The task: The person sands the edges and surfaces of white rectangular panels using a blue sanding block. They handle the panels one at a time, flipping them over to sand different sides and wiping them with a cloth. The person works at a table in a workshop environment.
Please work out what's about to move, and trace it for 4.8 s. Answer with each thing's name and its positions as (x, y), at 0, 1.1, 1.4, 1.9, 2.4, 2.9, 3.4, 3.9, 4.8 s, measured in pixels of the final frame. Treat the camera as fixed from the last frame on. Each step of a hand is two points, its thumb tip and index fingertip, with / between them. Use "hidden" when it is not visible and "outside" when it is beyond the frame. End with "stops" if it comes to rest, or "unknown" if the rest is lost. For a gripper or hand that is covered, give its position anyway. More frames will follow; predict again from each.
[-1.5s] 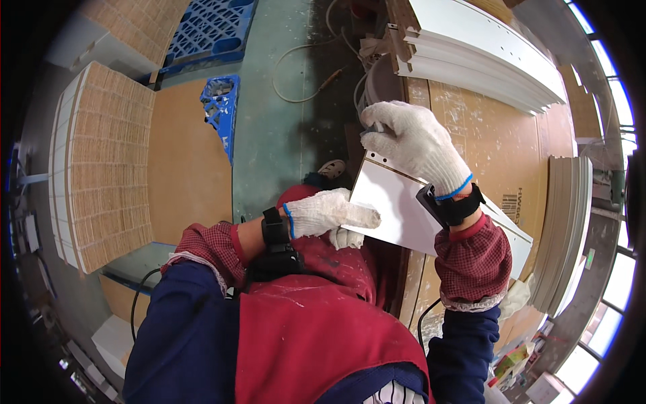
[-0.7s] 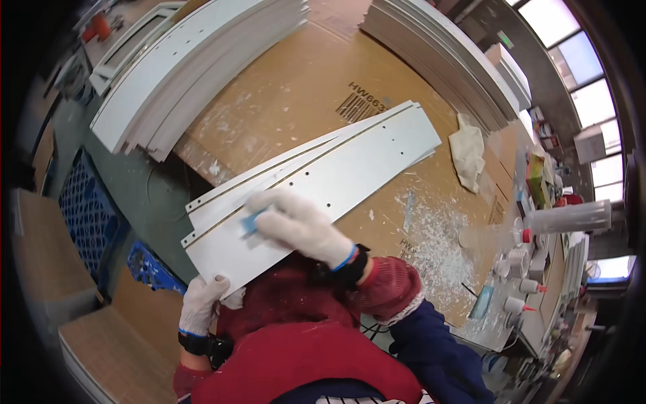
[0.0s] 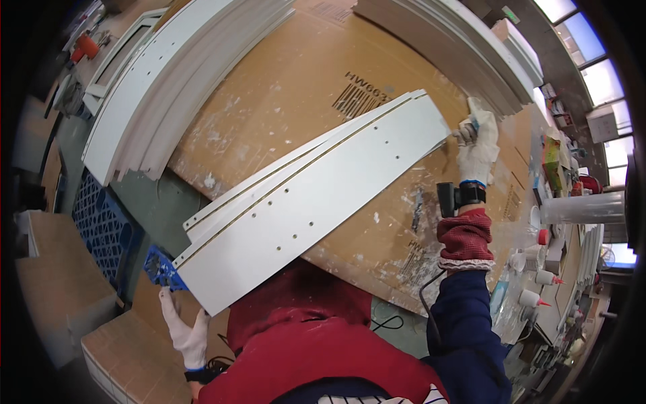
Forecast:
white rectangular panel: (323, 192) (307, 201) (292, 211) (300, 202) (279, 182) (278, 187) (283, 180) (281, 186) (278, 189)
blue sanding block: (471, 125) (182, 254) (361, 103) (473, 172) (449, 176) (438, 171) (456, 187) (450, 192) (450, 192)
metal scraper blade: (417, 210) (417, 210) (417, 210) (417, 210) (417, 210) (417, 210) (417, 210) (421, 203) (384, 134)
left hand: (199, 311)/(163, 291) (217, 287)/(219, 271) (217, 288)/(219, 272) (202, 310)/(193, 284) (201, 298)/(207, 279) (198, 291)/(205, 275) (196, 290)/(204, 276) (203, 289)/(206, 273) (198, 285)/(202, 271)
right hand: (487, 113)/(477, 117) (193, 243)/(191, 232) (375, 119)/(370, 98) (492, 170)/(479, 160) (466, 176)/(448, 165) (448, 177)/(440, 163) (463, 190)/(460, 184) (413, 213)/(423, 209) (388, 155)/(388, 146)

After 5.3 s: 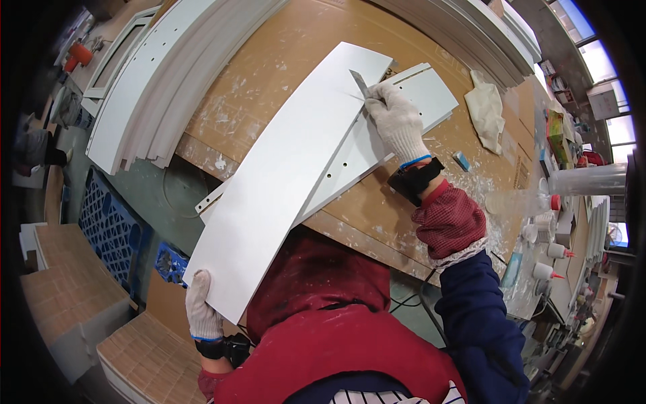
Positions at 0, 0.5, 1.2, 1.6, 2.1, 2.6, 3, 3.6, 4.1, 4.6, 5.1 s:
white rectangular panel: (283, 170) (282, 172) (288, 170) (287, 170) (303, 166) (309, 168) (312, 167) (279, 190) (268, 200) (253, 215) (288, 158)
metal scraper blade: (360, 85) (307, 215) (328, 99) (346, 82) (365, 64) (351, 50) (408, 38) (247, 142) (247, 199) (341, 201) (412, 204)
left hand: (200, 273)/(207, 261) (202, 273)/(209, 259) (219, 276)/(223, 260) (207, 271)/(220, 256) (225, 284)/(223, 265) (227, 289)/(223, 272) (228, 286)/(224, 268) (226, 276)/(234, 265) (186, 269)/(229, 240) (192, 264)/(214, 239) (201, 268)/(207, 251)
right hand: (370, 98)/(370, 97) (334, 227)/(333, 221) (353, 108)/(347, 103) (276, 304)/(274, 302) (385, 73)/(380, 72) (372, 64)/(367, 58) (418, 47)/(419, 45) (271, 149)/(261, 144) (276, 198)/(269, 192) (278, 292)/(256, 296) (420, 215)/(420, 204)

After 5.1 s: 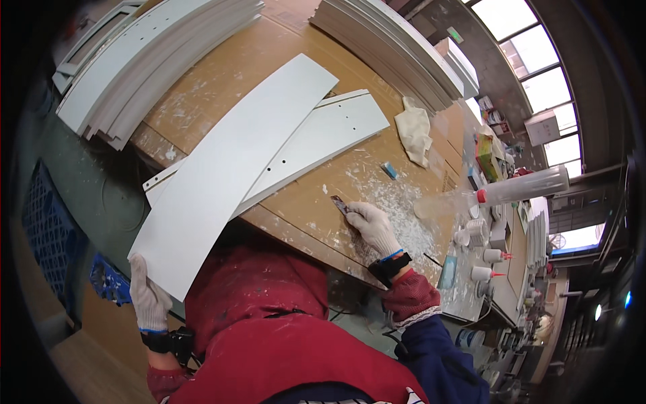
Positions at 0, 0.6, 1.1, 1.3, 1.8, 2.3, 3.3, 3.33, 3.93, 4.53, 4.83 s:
white rectangular panel: (227, 162) (222, 158) (222, 171) (223, 171) (224, 174) (223, 154) (221, 175) (220, 177) (198, 188) (188, 198) (180, 204)
clear plastic bottle with red cap: (449, 204) (456, 191) (386, 174) (345, 166) (244, 176) (449, 188) hidden hidden hidden hidden hidden
cream wiping cloth: (414, 132) (414, 132) (414, 132) (414, 132) (414, 132) (414, 132) (416, 99) (397, 84) (175, 246) (170, 240) (165, 222)
left hand: (137, 264)/(144, 248) (127, 262)/(137, 247) (132, 260)/(144, 247) (128, 257)/(142, 244) (130, 257)/(143, 253) (123, 260)/(134, 251) (132, 264)/(140, 256) (132, 263)/(140, 256) (158, 255)/(164, 247) (155, 251)/(157, 246) (156, 256)/(156, 250)
right hand: (350, 217)/(349, 209) (444, 166)/(462, 158) (424, 177)/(442, 159) (345, 174)/(355, 130) (277, 158)/(243, 137) (436, 187)/(455, 180) (403, 106)/(401, 98) (398, 101)/(395, 93) (201, 279)/(185, 283) (187, 273)/(169, 277) (189, 250)/(170, 255)

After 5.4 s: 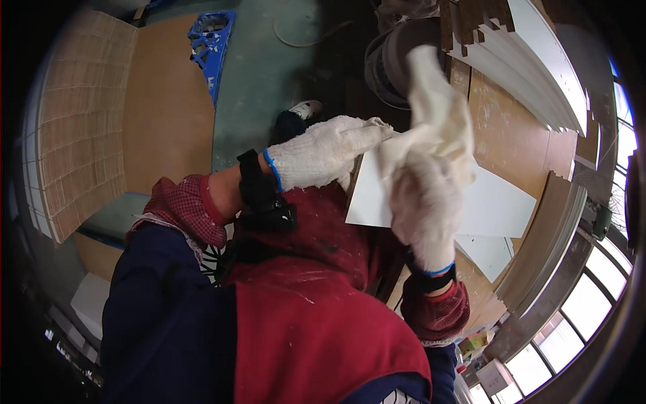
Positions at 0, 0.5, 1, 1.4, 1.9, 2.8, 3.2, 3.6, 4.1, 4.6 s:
white rectangular panel: (464, 199) (464, 199) (461, 202) (457, 197) (450, 198) (453, 203) (471, 204) (464, 181) (440, 177) (430, 178)
cream wiping cloth: (429, 126) (413, 156) (407, 160) (496, 179) (482, 190) (507, 205) (378, 157) (374, 148) (515, 232) (505, 199)
left hand: (359, 158)/(382, 138) (357, 163)/(379, 138) (369, 161)/(376, 147) (389, 142)/(395, 155) (387, 136)/(385, 153) (365, 196)/(381, 194) (363, 152)/(377, 160) (349, 132)/(357, 133) (330, 142)/(330, 128) (323, 149)/(320, 127)
right hand: (401, 179)/(405, 156) (388, 214)/(383, 200) (373, 227)/(371, 214) (481, 190)/(480, 185) (464, 204)/(465, 194) (489, 194)/(491, 185) (353, 219)/(354, 209) (347, 214)/(346, 205) (516, 231)/(518, 228) (484, 203)/(485, 196)

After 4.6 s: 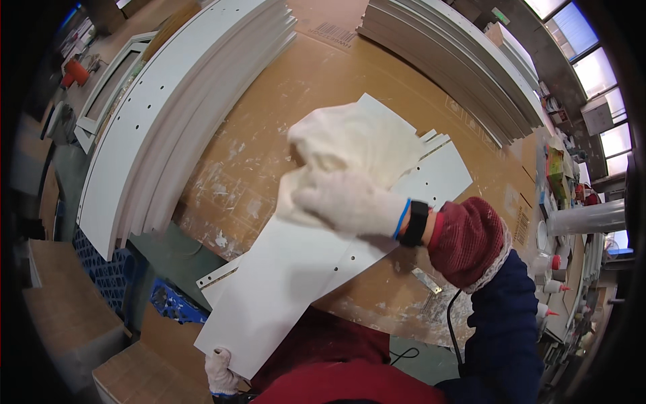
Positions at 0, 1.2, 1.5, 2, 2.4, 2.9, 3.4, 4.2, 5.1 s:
white rectangular panel: (308, 232) (300, 226) (298, 221) (292, 215) (280, 205) (286, 215) (304, 220) (318, 233) (302, 246)
metal scraper blade: (427, 281) (427, 281) (427, 281) (427, 281) (427, 281) (412, 280) (380, 243) (372, 118) (348, 294)
cream wiping cloth: (348, 151) (337, 194) (448, 126) (481, 155) (488, 159) stops
left hand: (223, 349)/(219, 331) (217, 342)/(217, 326) (217, 339)/(216, 321) (208, 336)/(212, 321) (196, 332)/(205, 320) (200, 336)/(208, 322) (221, 346)/(217, 329) (223, 357)/(220, 343) (232, 347)/(226, 327)
right hand: (328, 209)/(321, 203) (315, 265)/(309, 259) (447, 124)/(450, 122) (486, 176)/(497, 165) (469, 235)/(476, 222) (415, 286)/(419, 277) (384, 257)/(379, 240) (389, 125)/(384, 122) (362, 290)/(361, 287)

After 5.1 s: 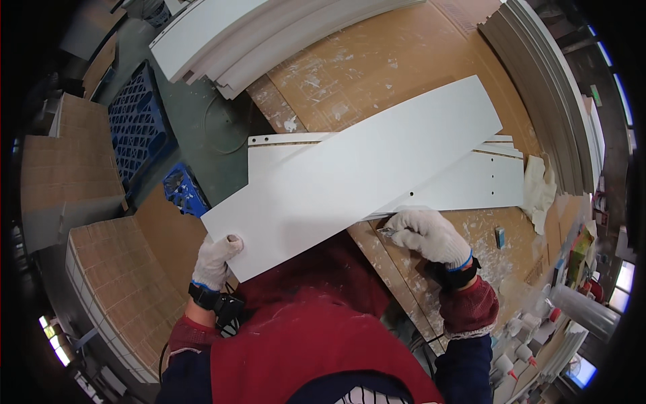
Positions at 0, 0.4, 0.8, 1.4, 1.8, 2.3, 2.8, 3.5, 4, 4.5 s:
white rectangular panel: (358, 172) (349, 184) (336, 193) (320, 203) (320, 201) (349, 203) (366, 223) (355, 213) (349, 184) (339, 188)
metal scraper blade: (387, 232) (421, 195) (416, 143) (303, 229) (278, 259) (350, 229) (359, 248) (370, 272) (232, 234) (473, 84)
left hand: (238, 240)/(241, 220) (253, 236)/(261, 219) (231, 213)/(270, 198) (233, 212)/(270, 197) (242, 218)/(276, 205) (261, 265)/(270, 234) (244, 241)/(216, 208) (254, 252)/(273, 228) (245, 257)/(255, 233) (243, 272)/(255, 249)
right hand: (398, 237)/(397, 234) (432, 205)/(429, 199) (419, 150)/(422, 139) (316, 244)/(304, 231) (304, 265)/(287, 255) (362, 243)/(361, 232) (394, 257)/(388, 240) (386, 279)/(386, 269) (262, 247)/(257, 237) (468, 90)/(469, 88)

